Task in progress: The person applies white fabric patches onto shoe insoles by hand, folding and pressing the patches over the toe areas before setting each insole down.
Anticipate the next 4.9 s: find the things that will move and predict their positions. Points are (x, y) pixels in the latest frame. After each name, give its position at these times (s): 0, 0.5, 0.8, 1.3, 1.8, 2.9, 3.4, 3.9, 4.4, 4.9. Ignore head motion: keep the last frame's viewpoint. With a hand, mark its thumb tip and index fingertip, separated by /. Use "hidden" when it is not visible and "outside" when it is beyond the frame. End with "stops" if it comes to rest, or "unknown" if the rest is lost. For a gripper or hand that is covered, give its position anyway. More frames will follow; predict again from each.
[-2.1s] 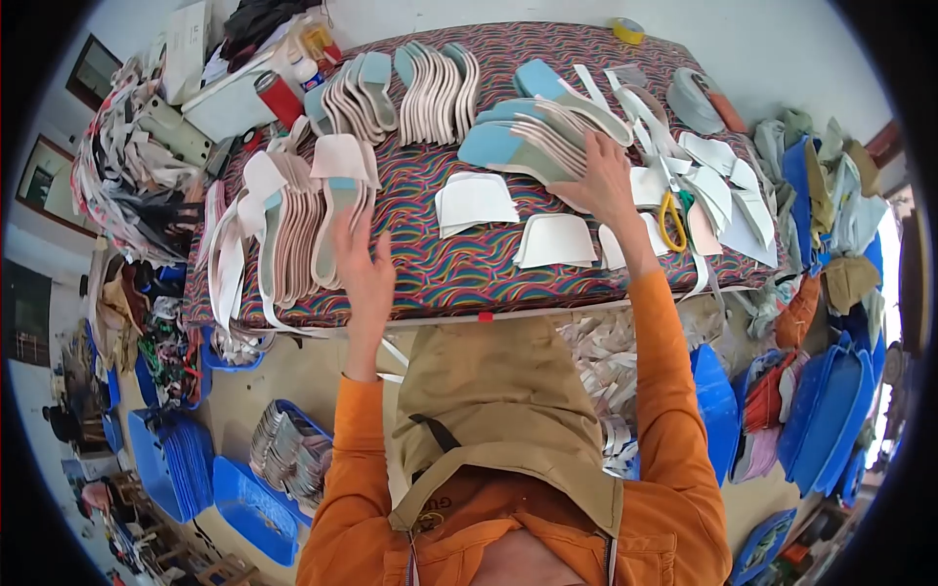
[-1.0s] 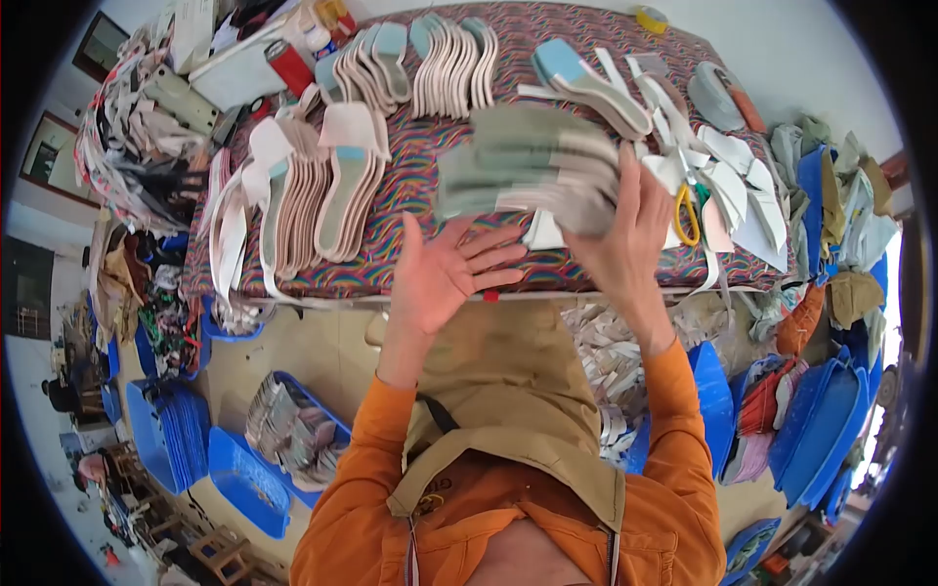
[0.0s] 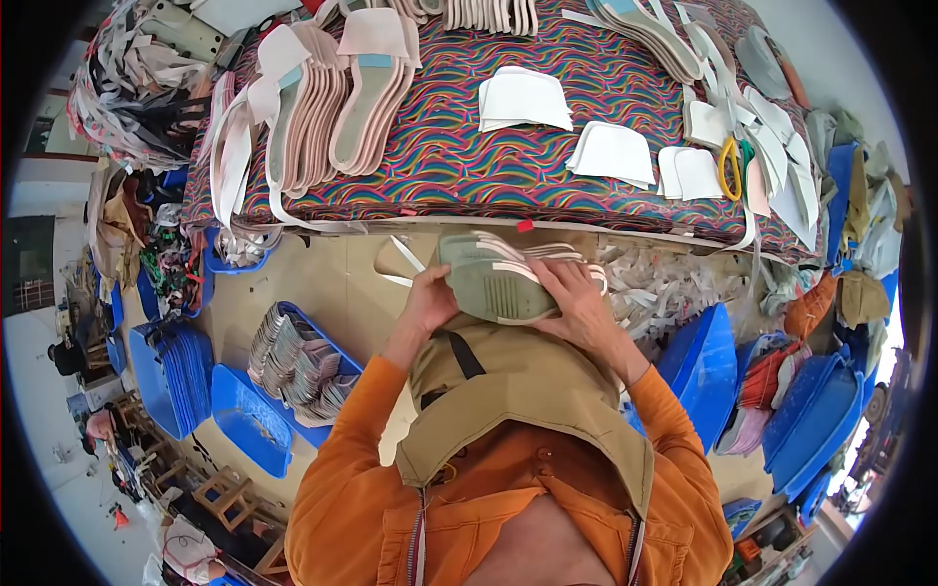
grey-green insole with blue toe: hidden hidden hidden hidden hidden hidden (498, 215) (498, 209) (492, 203) (438, 85)
white fabric patch: (613, 152) (613, 152) (613, 152) (613, 152) (619, 142) (408, 172) (455, 149) (471, 142) (473, 135) (414, 11)
left hand: (446, 264)/(472, 255) (425, 258)/(433, 274) (432, 252)/(438, 254) (518, 212)/(522, 204) (605, 150)/(609, 122) (378, 186)/(396, 161) (415, 176)/(452, 153) (420, 177)/(465, 158) (411, 179)/(460, 158) (473, 182)/(443, 122)
right hand: (532, 311)/(532, 253) (529, 304)/(531, 246) (546, 289)/(548, 241) (629, 154)/(634, 125) (628, 158)/(632, 136) (536, 315)/(524, 269) (522, 283)/(544, 223) (515, 280)/(536, 216) (520, 266)/(536, 205) (447, 124)/(429, 108)

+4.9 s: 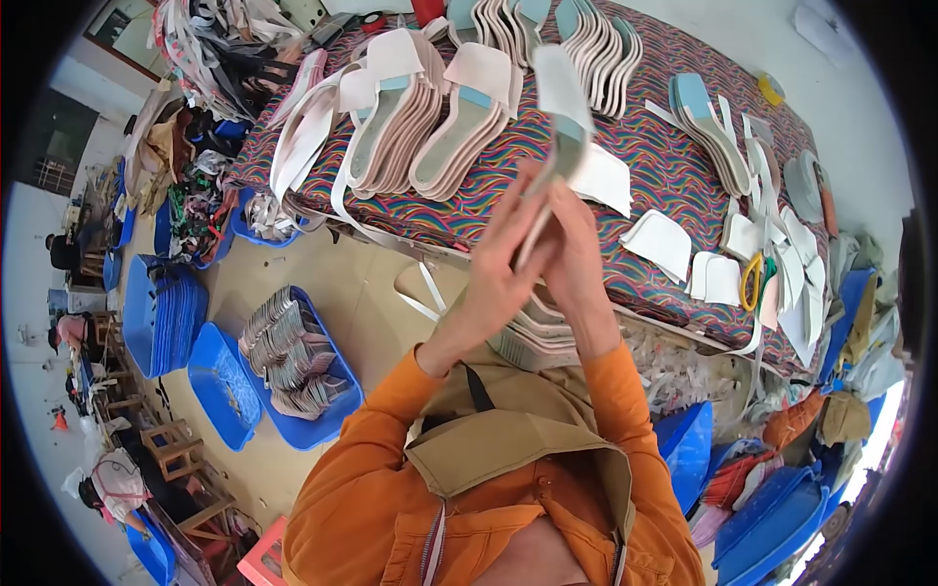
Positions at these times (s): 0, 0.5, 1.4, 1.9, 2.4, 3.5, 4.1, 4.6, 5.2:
grey-green insole with blue toe: (558, 158) (383, 104) (395, 103) (396, 105) (392, 107) (377, 115) stops
white fabric patch: (560, 85) (387, 55) (399, 53) stops
grey-green insole with blue toe: hidden hidden hidden hidden hidden hidden hidden (530, 349) (555, 322)
white fabric patch: (658, 243) (658, 243) (658, 243) (658, 243) (658, 243) (658, 243) (667, 235) (521, 218) (507, 225)
left hand: (550, 246)/(544, 187) (432, 119)/(404, 92) (420, 105)/(395, 94) (421, 107)/(396, 109) (417, 110)/(392, 109) (628, 247)/(636, 235) (653, 242)/(661, 226) (491, 219)/(500, 194) (471, 216)/(492, 201)
right hand: (547, 191)/(529, 167) (470, 157)/(478, 120) (430, 111)/(411, 104) (432, 110)/(414, 101) (468, 143)/(452, 123) (668, 245)/(678, 227) (666, 255)/(683, 241) (550, 372)/(548, 343) (553, 382)/(573, 325)

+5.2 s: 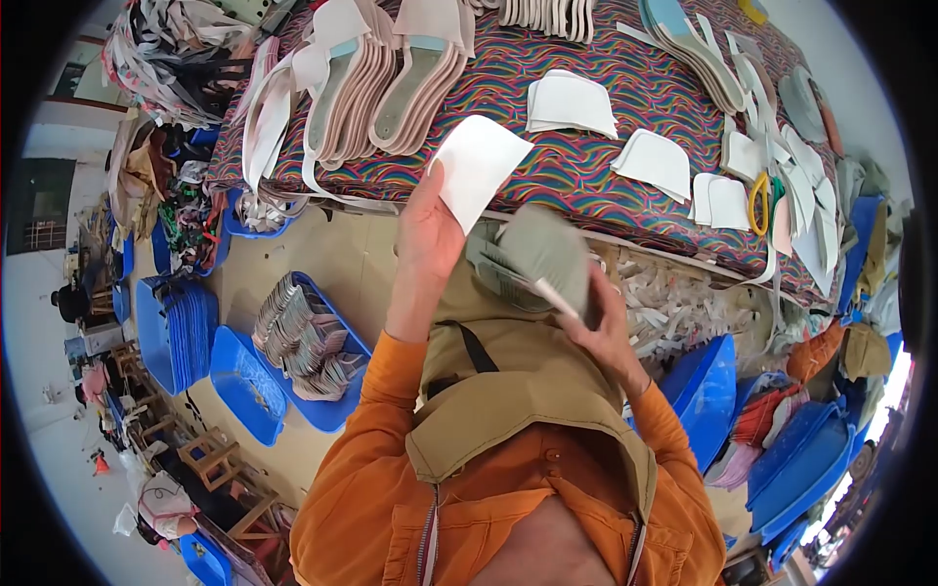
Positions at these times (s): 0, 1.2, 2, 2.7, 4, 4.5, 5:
grey-green insole with blue toe: (548, 264) (555, 219) (511, 74) (413, 79) stops
white fabric patch: (476, 166) (552, 153) outside (432, 13) stops
white fabric patch: (654, 163) (654, 163) (654, 163) (659, 156) (595, 155) (473, 155) (472, 159)
left hand: (434, 163)/(457, 144) (483, 179)/(524, 167) (493, 151)/(494, 111) (639, 153)/(648, 130) (565, 144)/(570, 118) (429, 159)/(450, 139) (432, 160)/(452, 141)
right hand: (555, 328)/(570, 264) (557, 282)/(603, 220) (592, 169)/(591, 137) (667, 171)/(680, 142) (617, 247)/(629, 224) (548, 317)/(541, 294) (544, 312)/(545, 303)

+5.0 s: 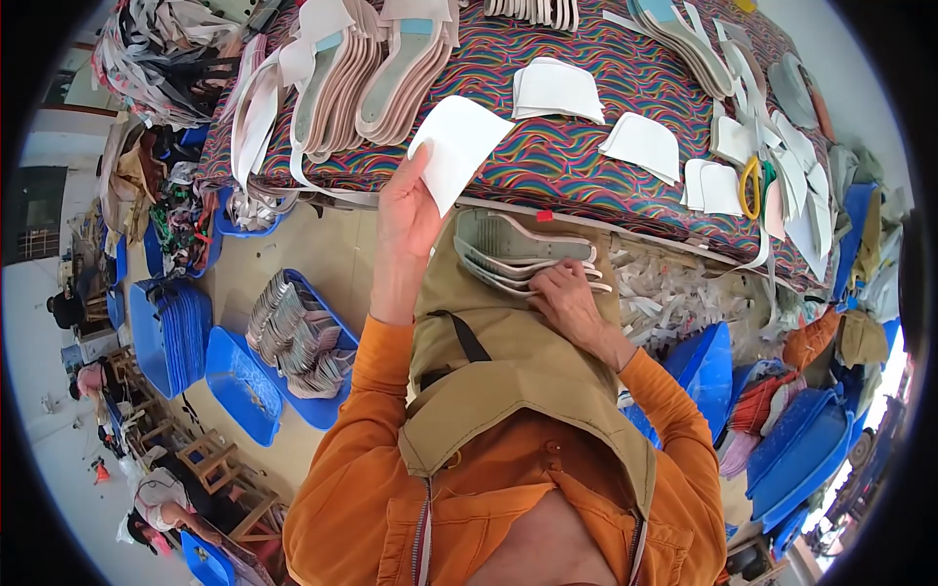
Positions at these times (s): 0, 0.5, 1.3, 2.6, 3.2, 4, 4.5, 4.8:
grey-green insole with blue toe: (513, 274) (512, 271) (501, 285) (534, 204) (565, 157) (393, 57) (390, 68) (390, 68)
white fabric patch: (457, 145) (461, 149) (444, 157) (527, 143) (538, 101) outside stops
left hand: (417, 148)/(437, 128) (424, 152)/(442, 133) (404, 163)/(424, 142) (460, 170)/(501, 156) (537, 240)/(546, 193) (452, 85)/(452, 56) (641, 143)/(653, 113) (640, 134)/(653, 112)
right hand: (535, 299)/(536, 290) (521, 277)/(535, 273) (505, 306)/(524, 294) (526, 256)/(555, 221) (571, 200)/(579, 173) (663, 149)/(668, 131) (663, 148)/(671, 131) (655, 158)/(668, 144)

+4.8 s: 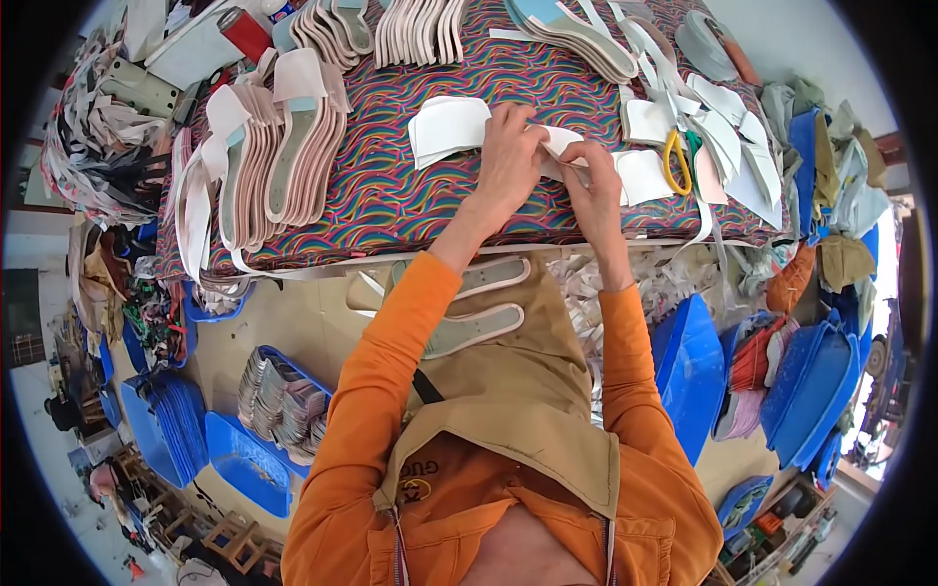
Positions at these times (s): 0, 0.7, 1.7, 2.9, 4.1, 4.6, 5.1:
grey-green insole with blue toe: (484, 275) (444, 279) (453, 308) (445, 250) (471, 234) (447, 243) (459, 236)
white fabric patch: (557, 146) (357, 236) (353, 237) (423, 190) (405, 212) (418, 179) (437, 171)
left hand: (541, 148)/(547, 123) (334, 253)/(333, 224) (321, 252)/(327, 227) (363, 239)/(404, 211) (345, 221)/(391, 191) (350, 231)/(399, 202) (356, 233)/(411, 205)
right hand: (559, 169)/(568, 151) (476, 293)/(462, 263) (495, 334)/(479, 307) (480, 306)/(481, 258) (473, 303)/(491, 252) (474, 300)/(479, 259) (478, 289)/(484, 247)

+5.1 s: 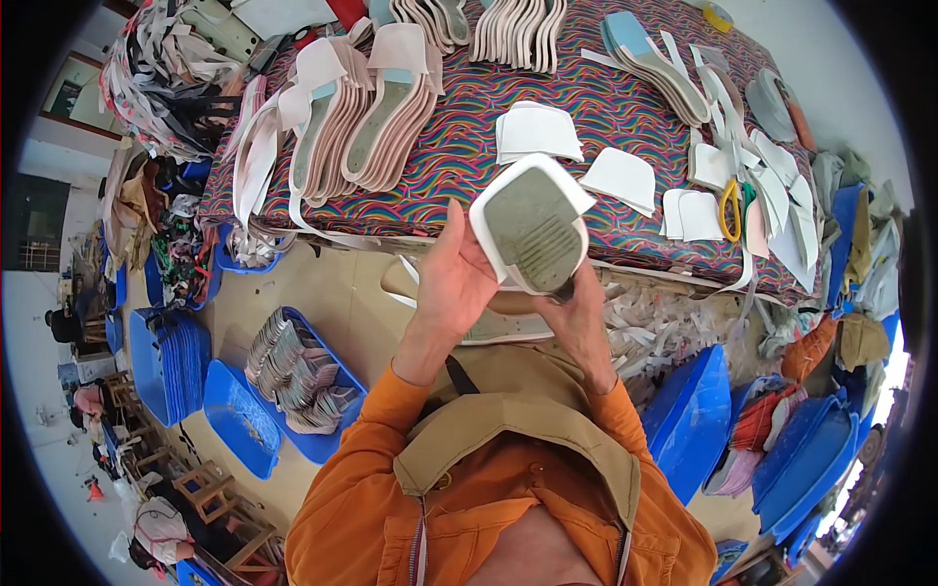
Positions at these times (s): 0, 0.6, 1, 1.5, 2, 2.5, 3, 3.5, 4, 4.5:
grey-green insole with blue toe: (535, 233) (443, 97) (394, 104) (389, 113) stops
white fabric patch: (525, 168) (431, 12) (420, 41) stops
grey-green insole with blue toe: hidden (528, 273) (528, 273) (528, 273) (528, 273) (504, 285) (509, 260) (503, 249) (504, 250) (538, 250)
white fabric patch: (621, 179) (621, 179) (621, 179) (629, 170) (473, 162) (413, 201) (466, 207) (506, 187) (501, 189) (495, 218)
left hand: (447, 205)/(505, 192) (437, 168)/(419, 122) (446, 137)/(441, 107) (618, 166)/(624, 145) (449, 170)/(449, 137) (394, 215)/(394, 189) (423, 201)/(455, 175) (444, 204)/(478, 178) (438, 212)/(478, 200) (456, 208)/(494, 193)
right hand: (538, 288)/(555, 249) (563, 201)/(571, 169) (638, 183)/(649, 161) (629, 192)/(642, 166) (548, 291)/(544, 267) (529, 307)/(521, 281) (526, 320)/(540, 278) (522, 312)/(538, 266) (529, 311)/(542, 257) (544, 311)/(558, 264)

